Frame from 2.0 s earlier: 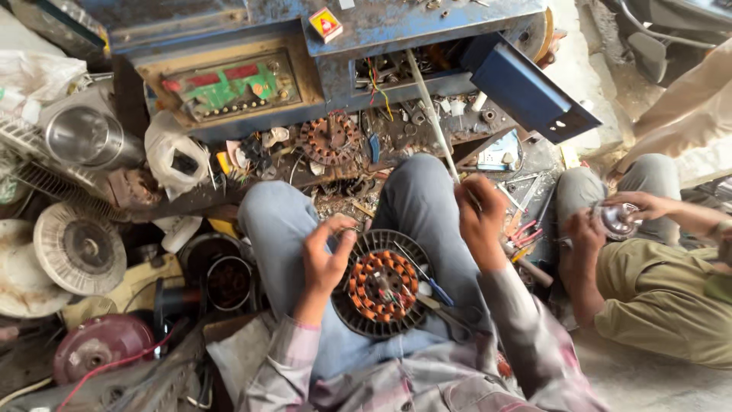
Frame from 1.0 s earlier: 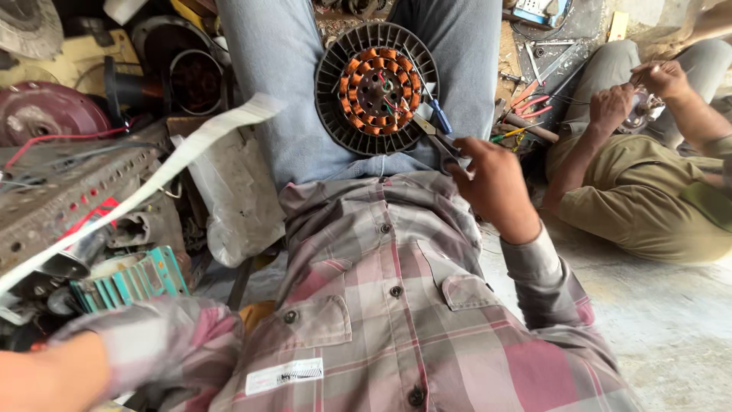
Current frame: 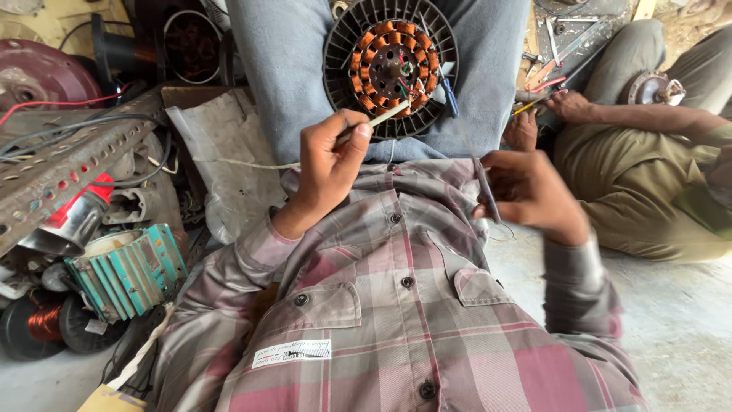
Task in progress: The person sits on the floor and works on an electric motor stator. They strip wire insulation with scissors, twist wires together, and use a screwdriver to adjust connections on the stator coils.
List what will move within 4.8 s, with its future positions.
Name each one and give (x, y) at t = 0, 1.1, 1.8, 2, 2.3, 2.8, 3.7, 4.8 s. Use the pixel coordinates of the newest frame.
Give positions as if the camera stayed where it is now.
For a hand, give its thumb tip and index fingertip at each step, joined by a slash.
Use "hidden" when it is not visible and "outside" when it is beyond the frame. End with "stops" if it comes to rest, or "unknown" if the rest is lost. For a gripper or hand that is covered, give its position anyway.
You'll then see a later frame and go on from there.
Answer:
long white insulation sleeve: (292, 166) (297, 169) (279, 168) (277, 169) (278, 169) (282, 168) (288, 166) (296, 167)
metal scissors: (485, 187) (390, 175) (392, 167) (392, 169) (395, 171) (451, 146) (403, 169) (396, 159)
left hand: (368, 123)/(368, 133) (375, 134)/(373, 146) (369, 137)/(364, 151) (366, 137)/(359, 152) (363, 142)/(357, 154) (339, 104)/(328, 113) (369, 128)/(368, 136) (376, 122)/(370, 137)
right hand: (482, 214)/(478, 183) (396, 217)/(395, 201) (423, 213)/(400, 204) (417, 214)/(407, 206) (418, 211)/(405, 206) (443, 197)/(441, 178) (390, 212)/(416, 192) (406, 204)/(405, 196)

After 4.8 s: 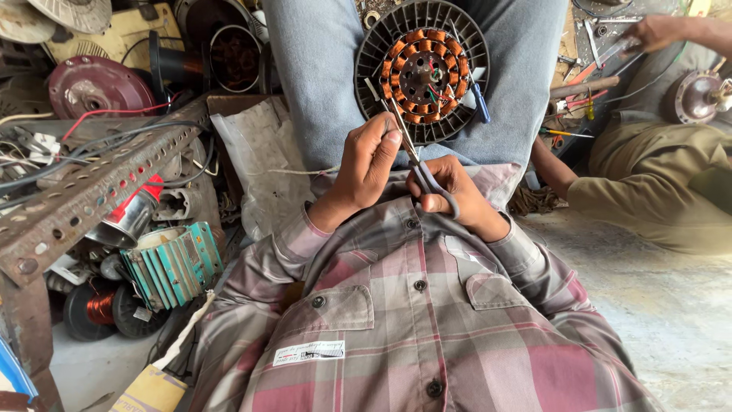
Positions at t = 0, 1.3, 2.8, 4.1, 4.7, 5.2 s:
long white insulation sleeve: (320, 173) (313, 175) (319, 174) hidden hidden (401, 175)
metal scissors: (417, 166) (436, 176) (415, 167) (508, 110) (471, 77) (493, 94)
short white sleeve piece: hidden hidden hidden (354, 101) (326, 107) (348, 100)
left hand: (395, 131)/(390, 146) (383, 130)/(388, 131) (394, 130)/(397, 142) (354, 102)/(347, 112) (331, 113)/(338, 111) (486, 163)/(488, 129)
right hand: (423, 210)/(424, 202) (422, 207)/(439, 185) (413, 211)/(415, 198) (473, 150)/(511, 121) (463, 140)/(471, 111) (551, 114)/(565, 111)

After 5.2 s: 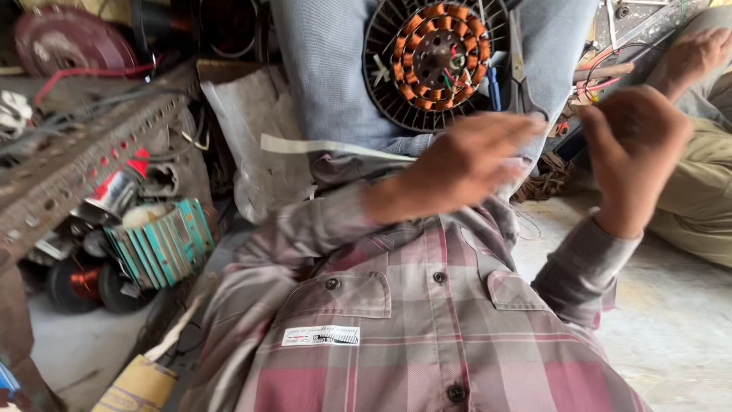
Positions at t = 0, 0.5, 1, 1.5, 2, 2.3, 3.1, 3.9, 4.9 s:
copper-wound motor stator: (440, 56) (440, 56) (440, 56) (457, 64) (463, 67) (457, 57) (456, 66) stops
short white sleeve piece: (371, 78) (392, 72) (457, 146) (496, 117) (499, 110) (486, 114) (488, 112) (490, 117) (487, 106)
left hand: (516, 158)/(522, 123) (392, 78)/(385, 67) (439, 133)/(444, 134) (459, 92)/(460, 87) (467, 94)/(470, 88) (472, 86)/(464, 83) (462, 95)/(462, 88) (461, 94)/(464, 88) (456, 89)/(447, 87)
right hand: (586, 109)/(601, 107) (571, 114)/(582, 117) (455, 149)/(466, 133) (488, 118)/(492, 113) (482, 109)/(489, 105) (469, 118)/(475, 109) (473, 113)/(478, 108) (467, 123)/(477, 112) (463, 109)/(477, 102)

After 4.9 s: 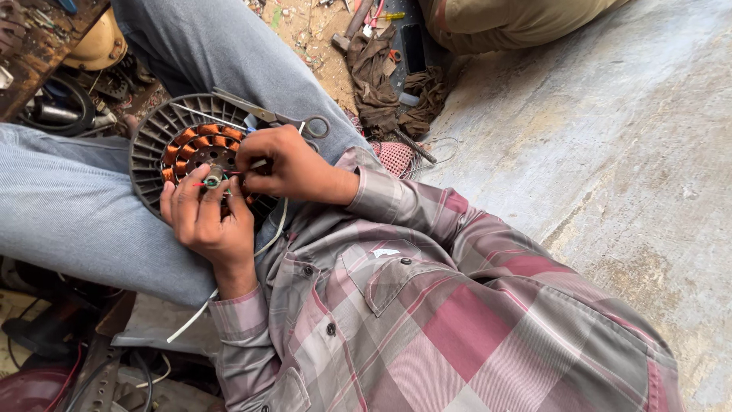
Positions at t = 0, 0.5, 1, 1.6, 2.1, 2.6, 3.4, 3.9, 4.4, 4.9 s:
short white sleeve piece: (257, 165) (255, 156) (252, 148) (246, 152) (238, 153) (243, 163) hidden hidden hidden hidden
left hand: (232, 176)/(225, 180) (224, 164)/(216, 155) (226, 159)/(210, 148) (228, 160)/(213, 148) (225, 159)/(213, 153) (240, 176)/(219, 175) (252, 172)/(243, 163) (244, 172)/(239, 167) (235, 178)/(228, 174) (243, 174)/(236, 169)
right hand: (247, 184)/(247, 172) (249, 171)/(245, 161) (242, 154)/(250, 144) (242, 157)/(249, 144) (239, 162)/(241, 143) (257, 155)/(264, 141) (257, 165)/(262, 162) (270, 154)/(272, 151) (250, 166)/(242, 155) (265, 170)/(264, 162)

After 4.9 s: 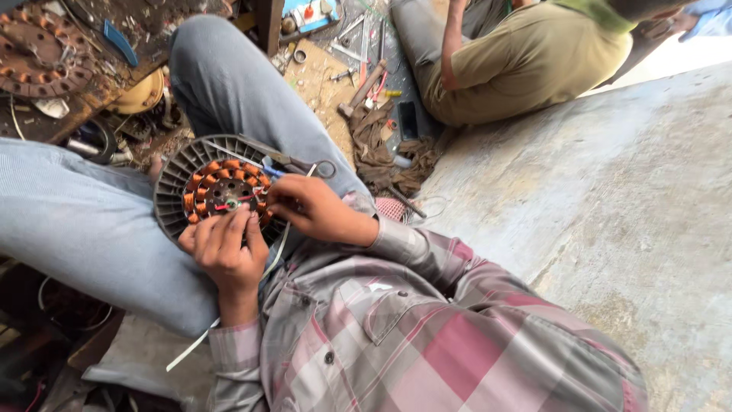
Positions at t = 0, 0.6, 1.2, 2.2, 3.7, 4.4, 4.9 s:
left hand: (253, 210)/(248, 205) (256, 210)/(255, 198) (264, 204)/(265, 194) (264, 207)/(265, 201) (254, 214)/(255, 206) stops
right hand: (274, 209)/(274, 201) (289, 201)/(286, 200) (282, 191)/(278, 192) (278, 200)/(269, 189) (276, 212)/(274, 202) (275, 207)/(285, 215) (285, 208)/(280, 206)

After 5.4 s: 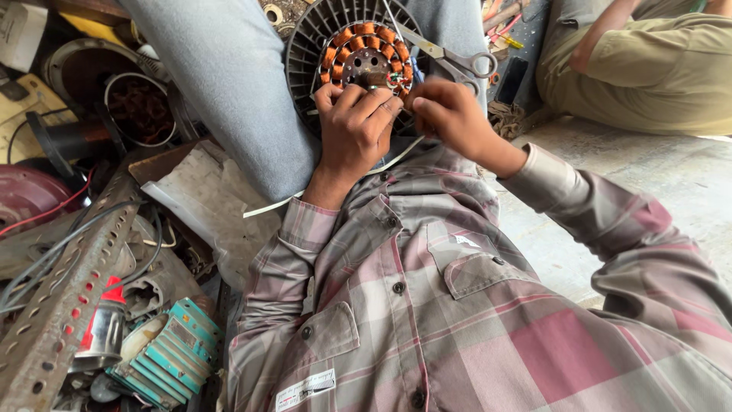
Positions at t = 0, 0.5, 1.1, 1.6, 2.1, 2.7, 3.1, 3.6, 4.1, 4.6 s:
left hand: (393, 108)/(397, 102) (390, 107)/(396, 102) (393, 107)/(397, 102) (392, 108)/(399, 99) (392, 109)/(399, 101) (394, 108)/(400, 100) (394, 107)/(399, 100) (393, 107)/(400, 100) (393, 102)/(401, 98) (397, 87)/(400, 78)
right hand: (412, 108)/(416, 109) (409, 120)/(417, 115) (409, 110)/(405, 121) (414, 107)/(414, 109) (410, 106)/(411, 115) (411, 113)/(413, 116) (410, 114)/(415, 113) (403, 109)/(405, 124) (410, 104)/(409, 105) (412, 89)/(412, 91)

